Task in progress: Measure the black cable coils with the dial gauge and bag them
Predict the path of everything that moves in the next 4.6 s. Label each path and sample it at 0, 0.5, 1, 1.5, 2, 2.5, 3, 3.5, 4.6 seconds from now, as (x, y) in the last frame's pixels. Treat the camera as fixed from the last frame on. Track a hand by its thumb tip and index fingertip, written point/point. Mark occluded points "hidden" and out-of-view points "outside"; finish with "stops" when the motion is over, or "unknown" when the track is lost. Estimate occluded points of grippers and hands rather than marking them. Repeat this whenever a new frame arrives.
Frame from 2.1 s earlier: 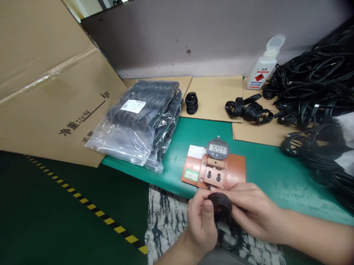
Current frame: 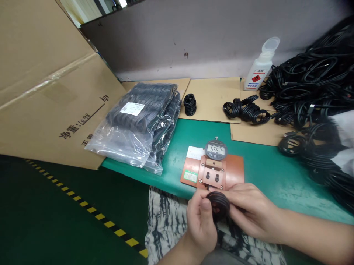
coiled black cable: (218, 206) (218, 206) (218, 206) (219, 206) (218, 205) (218, 205) (218, 205) (217, 216) (221, 221)
left hand: (205, 199)/(218, 205) (204, 200)/(217, 206) (204, 200)/(217, 206) (204, 199)/(217, 205) (203, 198)/(217, 205) (204, 198)/(218, 204) (204, 199)/(217, 204) (201, 210)/(214, 213) (218, 223)/(224, 217)
right hand: (228, 205)/(209, 200) (228, 204)/(210, 201) (228, 203)/(209, 200) (228, 204)/(210, 200) (228, 204)/(210, 202) (227, 204)/(211, 205) (227, 204)/(213, 207) (229, 206)/(212, 201) (230, 218)/(248, 229)

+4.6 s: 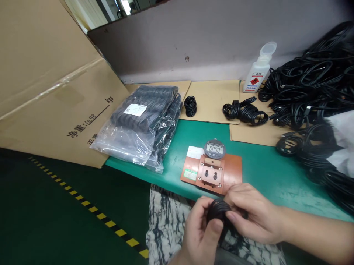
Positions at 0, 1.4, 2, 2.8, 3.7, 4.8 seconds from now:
coiled black cable: (218, 216) (215, 220) (222, 229) (215, 233) (198, 205) (198, 198)
left hand: (215, 217)/(221, 213) (233, 233)/(229, 224) outside/(216, 197) outside/(215, 205) (213, 241)/(201, 185) (213, 232)/(200, 179)
right hand: (227, 213)/(244, 223) (231, 210)/(235, 224) (229, 217)/(238, 228) (228, 224)/(214, 221) (218, 204)/(202, 195) (219, 200)/(202, 188)

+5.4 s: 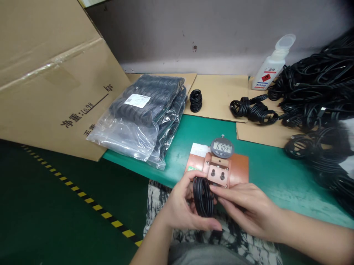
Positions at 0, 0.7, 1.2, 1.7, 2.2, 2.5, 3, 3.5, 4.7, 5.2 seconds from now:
coiled black cable: (203, 198) (203, 198) (203, 198) (203, 199) (218, 224) (224, 227) (224, 225) (200, 92) (196, 102) (196, 102)
coiled black cable: (237, 108) (237, 108) (237, 108) (237, 108) (237, 108) (237, 108) (237, 108) (237, 108) (229, 107) (193, 190)
left hand: (218, 235)/(205, 178) (219, 235)/(206, 178) (221, 234)/(205, 179) (222, 242)/(206, 180) outside/(222, 199) outside/(230, 202) outside/(221, 190) (204, 100)/(197, 75) (245, 118)/(231, 102) (185, 181)/(201, 176)
right hand: (225, 200)/(209, 189) (226, 200)/(209, 189) (226, 200)/(209, 188) (227, 204)/(211, 193) (235, 212)/(237, 227) (239, 214)/(249, 230) (242, 214)/(252, 224) (232, 209)/(253, 219) (230, 211)/(249, 219) (231, 210)/(249, 226)

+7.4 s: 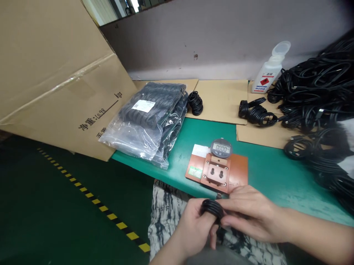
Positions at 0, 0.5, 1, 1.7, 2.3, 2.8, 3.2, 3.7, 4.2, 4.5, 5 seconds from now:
coiled black cable: (212, 212) (209, 198) (208, 193) (209, 189) (209, 190) (209, 190) (209, 189) (210, 190) (212, 190) (215, 190) (219, 189)
left hand: (222, 202)/(226, 225) (213, 189)/(207, 211) (212, 189)/(212, 207) (211, 185)/(209, 203) (211, 185)/(207, 203) (212, 185)/(207, 203) (213, 184)/(208, 204) (213, 184)/(207, 205) (214, 185)/(211, 206) (215, 187)/(215, 206) (218, 191)/(220, 208)
right hand: (227, 222)/(212, 209) (225, 206)/(211, 193) (226, 207)/(214, 188) (228, 202)/(219, 189) (229, 201)/(218, 188) (229, 200)/(218, 188) (230, 200)/(219, 189) (229, 200)/(218, 190) (230, 199)/(219, 191) (229, 201)/(224, 201) (230, 203)/(228, 204)

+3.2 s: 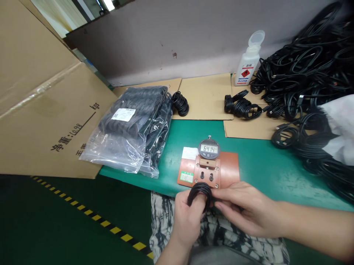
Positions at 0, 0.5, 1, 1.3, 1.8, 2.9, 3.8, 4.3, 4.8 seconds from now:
coiled black cable: (200, 197) (200, 198) (203, 197) (207, 196) (211, 194) (210, 193) (202, 196) (199, 194) (199, 194)
left hand: (204, 190)/(201, 212) (204, 190)/(200, 214) (206, 191)/(204, 214) (206, 193)/(208, 214) (209, 197)/(213, 215) (209, 195)/(218, 200) (205, 191)/(201, 215) (203, 188)/(198, 213) (204, 187)/(196, 212)
right hand: (222, 206)/(208, 198) (221, 206)/(208, 198) (222, 204)/(209, 199) (222, 206)/(216, 207) (224, 207)/(222, 209) (223, 208)/(218, 210) (218, 207)/(212, 212) (223, 203)/(216, 208) (223, 203)/(216, 209)

